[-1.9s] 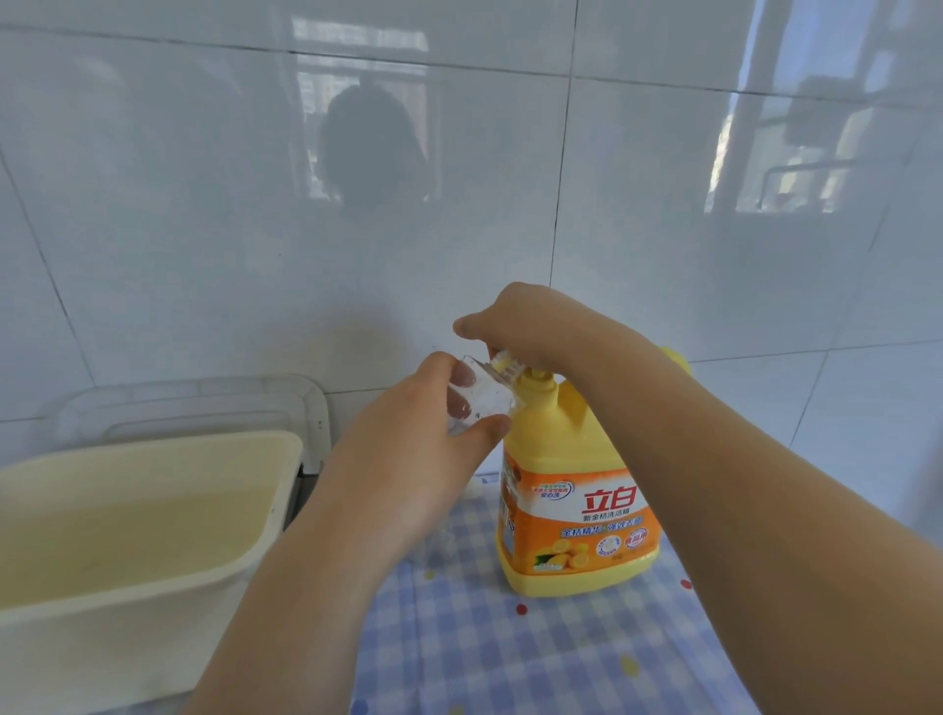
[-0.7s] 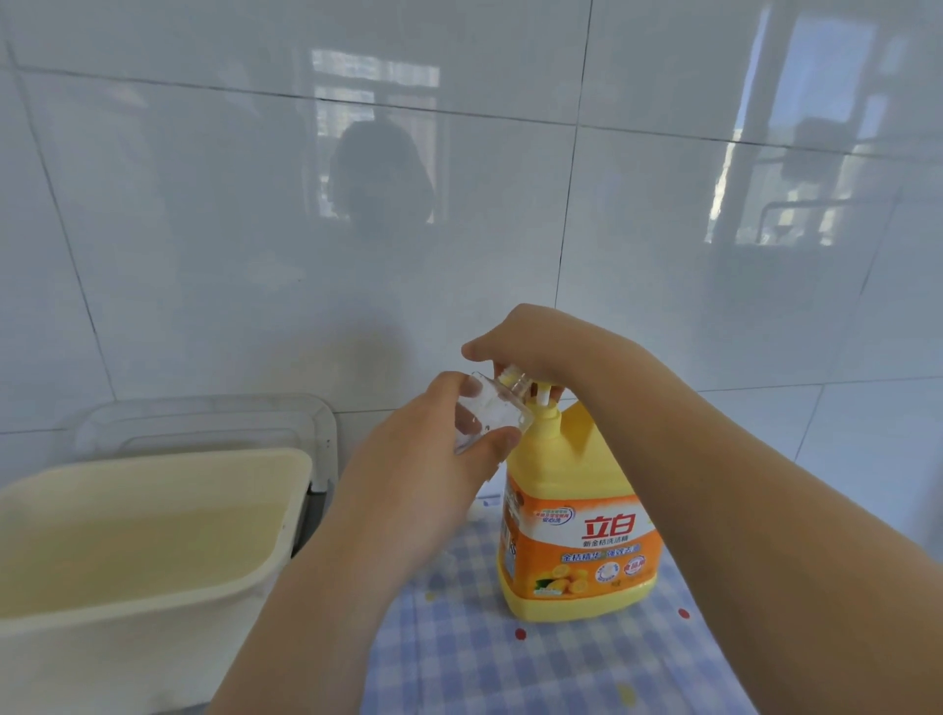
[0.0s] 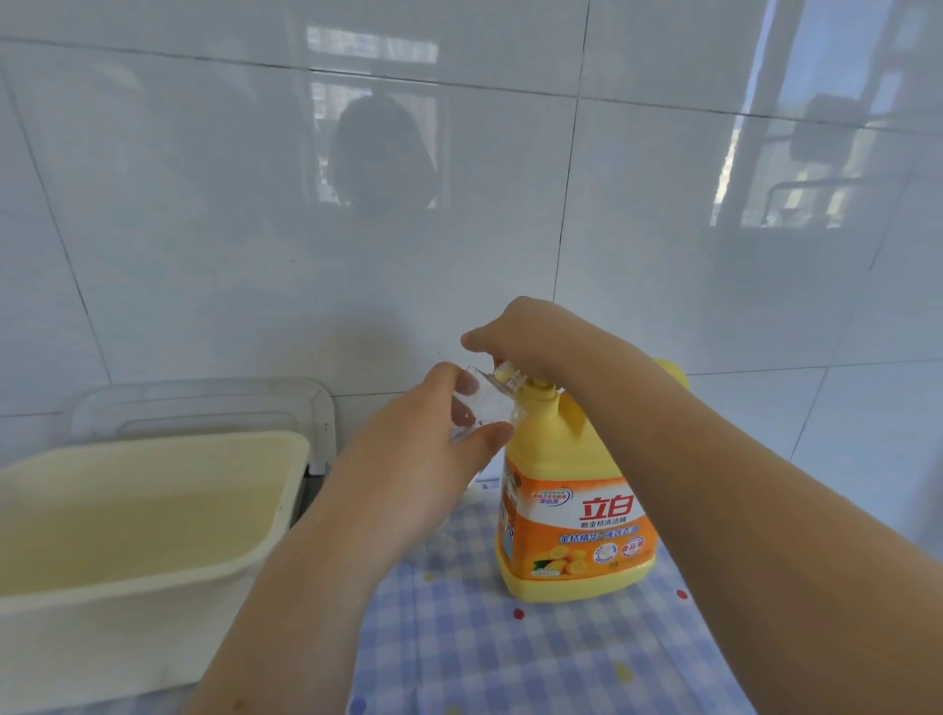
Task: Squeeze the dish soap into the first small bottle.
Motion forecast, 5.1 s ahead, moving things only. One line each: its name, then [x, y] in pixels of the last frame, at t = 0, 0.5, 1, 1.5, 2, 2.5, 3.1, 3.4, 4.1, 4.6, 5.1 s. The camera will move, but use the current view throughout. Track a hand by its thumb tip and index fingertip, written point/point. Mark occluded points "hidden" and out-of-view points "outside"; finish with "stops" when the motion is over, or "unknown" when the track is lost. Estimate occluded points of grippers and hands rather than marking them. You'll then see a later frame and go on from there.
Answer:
left hand: [512, 414]/[482, 389] [511, 399]/[482, 357] [514, 401]/[485, 368] [511, 419]/[481, 392] [514, 414]/[483, 383] [510, 404]/[482, 364] [511, 410]/[484, 385] [511, 410]/[484, 386] [514, 392]/[486, 369] [516, 399]/[487, 377] [517, 408]/[485, 385]
right hand: [474, 342]/[491, 352] [481, 323]/[493, 356] [463, 330]/[494, 354] [461, 339]/[481, 360] [454, 339]/[485, 361] [461, 331]/[491, 348] [451, 345]/[478, 351] [450, 345]/[478, 352] [464, 330]/[495, 353] [457, 334]/[490, 352] [470, 339]/[483, 356]

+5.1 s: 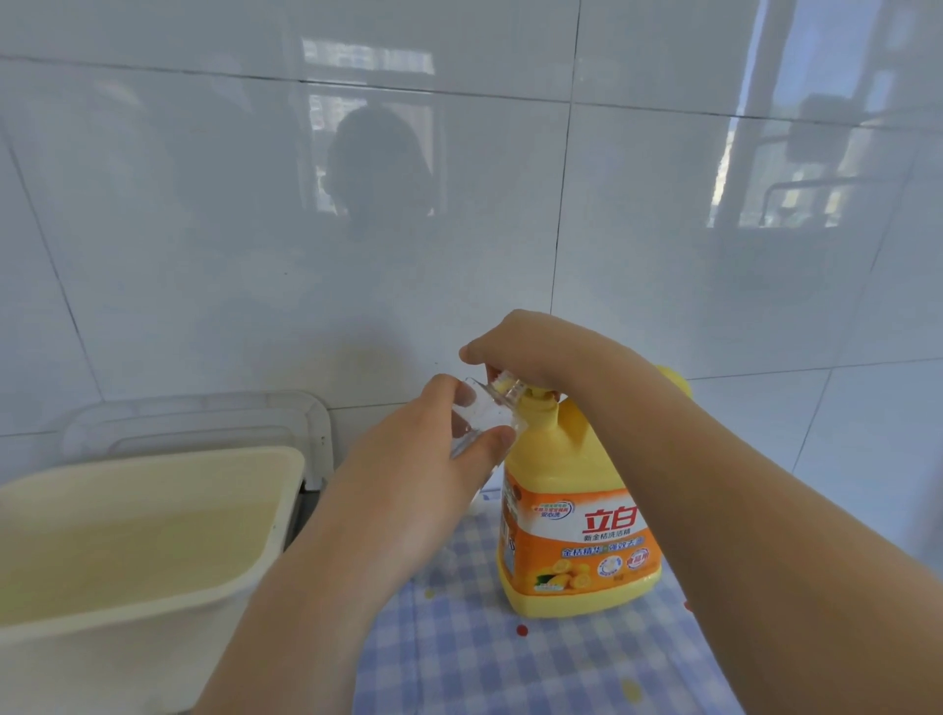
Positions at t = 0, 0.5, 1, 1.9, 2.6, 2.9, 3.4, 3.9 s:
left hand: [515, 421]/[482, 397] [514, 408]/[481, 380] [513, 408]/[481, 384] [514, 418]/[483, 394] [514, 403]/[483, 373] [513, 407]/[484, 378] [513, 422]/[483, 401] [510, 415]/[481, 381]
right hand: [466, 349]/[481, 366] [499, 345]/[496, 371] [485, 343]/[494, 370] [489, 355]/[491, 357] [486, 341]/[488, 368] [487, 341]/[496, 362] [490, 353]/[494, 369] [487, 357]/[489, 348]

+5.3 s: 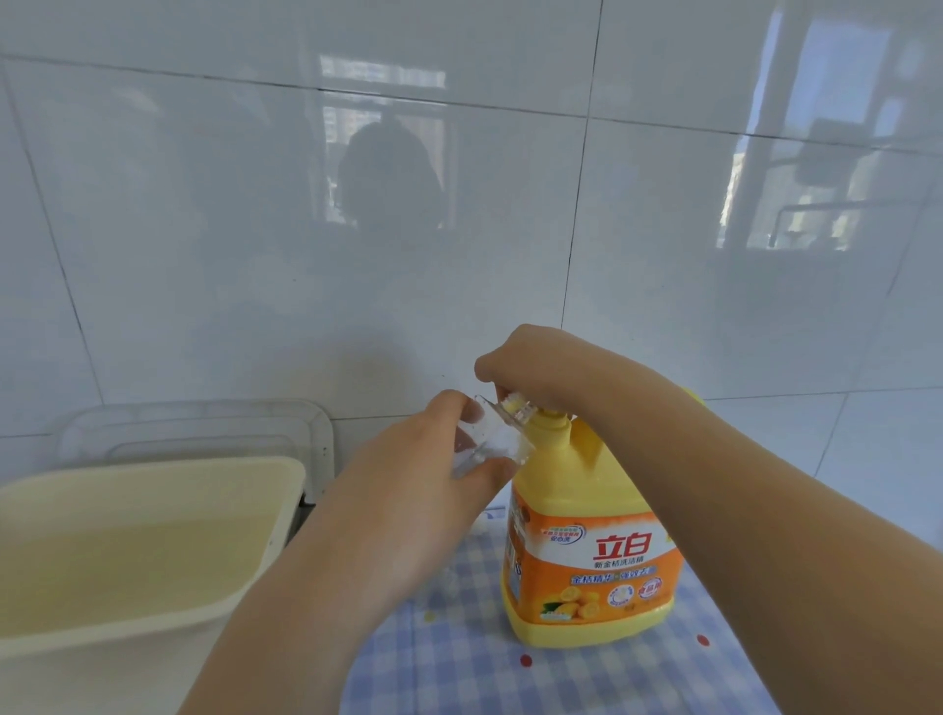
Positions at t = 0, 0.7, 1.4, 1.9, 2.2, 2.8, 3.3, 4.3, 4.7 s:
left hand: [516, 442]/[492, 405] [523, 426]/[493, 380] [518, 440]/[492, 405] [518, 441]/[492, 402] [520, 430]/[491, 381] [522, 432]/[495, 388] [520, 441]/[494, 400] [523, 428]/[494, 379] [525, 437]/[496, 394]
right hand: [506, 372]/[501, 376] [500, 353]/[503, 377] [494, 360]/[500, 382] [500, 369]/[510, 366] [502, 352]/[510, 377] [470, 363]/[499, 380] [473, 366]/[486, 388] [484, 352]/[502, 372] [479, 355]/[502, 384]

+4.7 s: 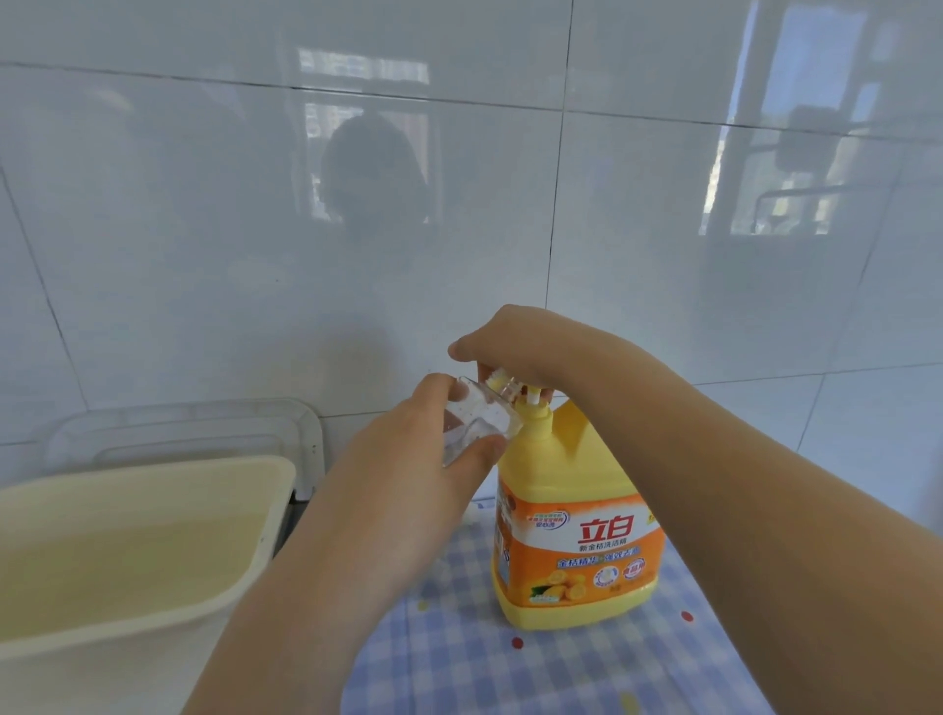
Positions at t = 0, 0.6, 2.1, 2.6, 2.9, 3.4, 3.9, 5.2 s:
left hand: [506, 428]/[478, 387] [505, 439]/[477, 402] [504, 435]/[476, 406] [503, 422]/[474, 378] [509, 420]/[479, 374] [505, 430]/[476, 390] [506, 431]/[476, 396] [504, 424]/[474, 378]
right hand: [462, 349]/[486, 377] [462, 361]/[479, 377] [448, 362]/[481, 381] [454, 354]/[478, 382] [450, 353]/[479, 373] [446, 371]/[479, 385] [444, 365]/[471, 380] [471, 354]/[487, 378]

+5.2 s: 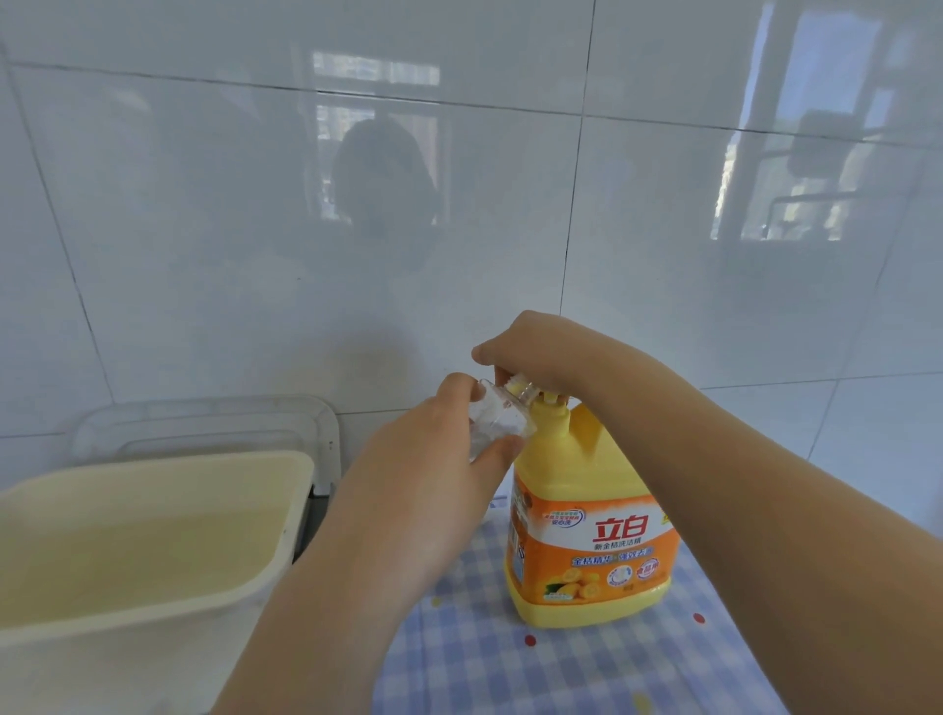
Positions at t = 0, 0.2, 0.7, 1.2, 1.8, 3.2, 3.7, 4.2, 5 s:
left hand: [525, 422]/[494, 377] [525, 422]/[493, 379] [519, 418]/[488, 368] [526, 410]/[494, 362] [527, 425]/[495, 384] [526, 416]/[496, 378] [524, 430]/[495, 397] [519, 424]/[493, 390] [527, 413]/[496, 371]
right hand: [488, 354]/[503, 378] [491, 345]/[496, 369] [491, 348]/[502, 369] [485, 343]/[503, 365] [476, 355]/[496, 374] [465, 349]/[498, 377] [466, 354]/[488, 377] [465, 336]/[492, 376] [467, 343]/[498, 376]

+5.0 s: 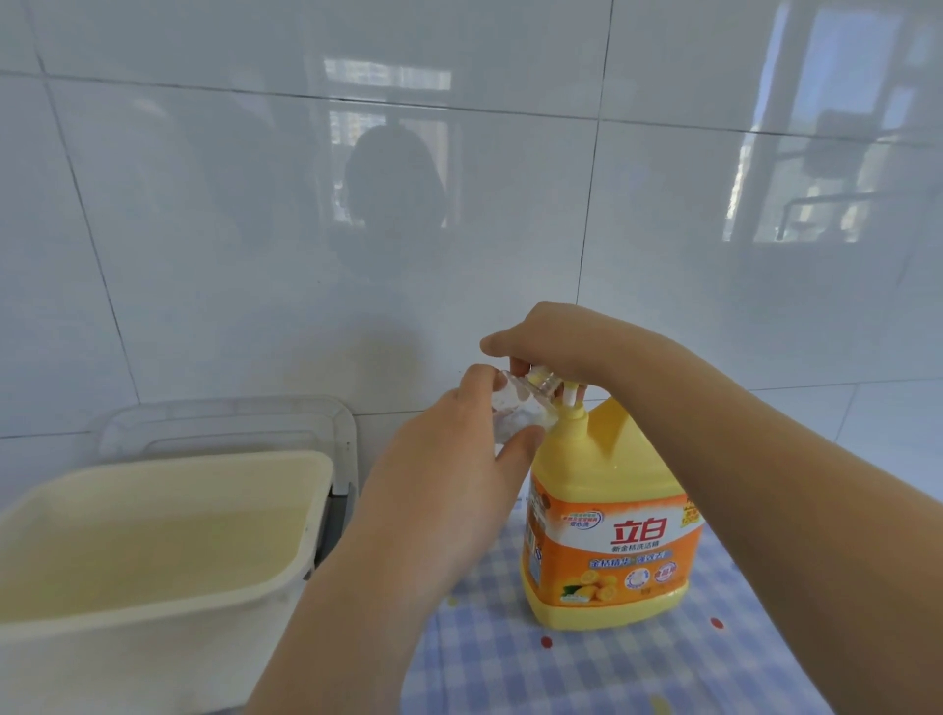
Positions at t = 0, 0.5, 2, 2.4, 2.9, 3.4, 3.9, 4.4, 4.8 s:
left hand: [548, 416]/[516, 374] [545, 426]/[516, 394] [549, 421]/[522, 375] [549, 431]/[522, 387] [546, 426]/[520, 383] [554, 416]/[522, 360] [546, 423]/[520, 380] [545, 424]/[521, 385] [546, 418]/[520, 362]

